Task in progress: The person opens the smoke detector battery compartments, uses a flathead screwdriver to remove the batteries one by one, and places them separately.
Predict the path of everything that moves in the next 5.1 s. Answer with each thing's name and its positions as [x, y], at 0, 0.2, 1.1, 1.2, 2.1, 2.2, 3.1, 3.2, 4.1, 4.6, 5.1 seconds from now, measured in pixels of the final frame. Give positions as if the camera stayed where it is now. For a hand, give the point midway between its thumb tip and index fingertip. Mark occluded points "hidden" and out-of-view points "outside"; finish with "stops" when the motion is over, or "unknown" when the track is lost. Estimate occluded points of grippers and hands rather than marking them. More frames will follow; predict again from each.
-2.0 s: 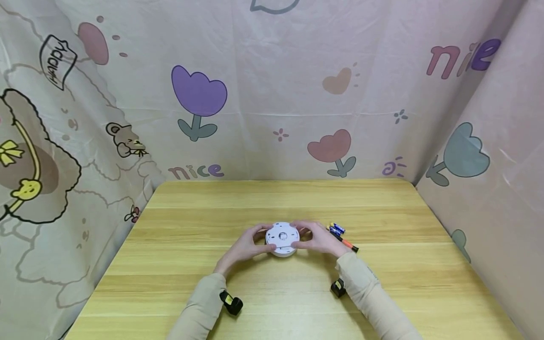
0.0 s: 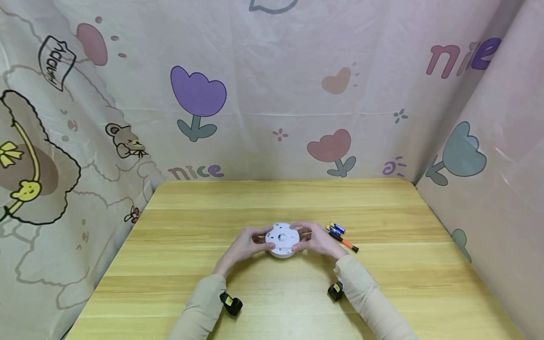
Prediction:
round white smoke detector: [282, 240] [283, 240] [283, 240] [283, 240] [284, 240] [284, 240] [283, 234] [283, 233] [285, 229] [285, 237] [284, 240]
right hand: [286, 241] [286, 241] [286, 242] [286, 241] [290, 238] [291, 239] [290, 235] [291, 235] [294, 233] [291, 239] [290, 243]

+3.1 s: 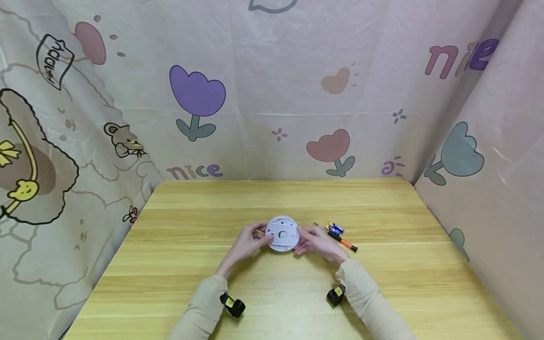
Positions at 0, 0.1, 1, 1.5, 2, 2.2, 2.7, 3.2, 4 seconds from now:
left hand: [267, 234] [267, 233] [266, 229] [266, 238] [268, 241] [269, 243] stops
right hand: [289, 235] [290, 234] [293, 232] [290, 238] [289, 243] stops

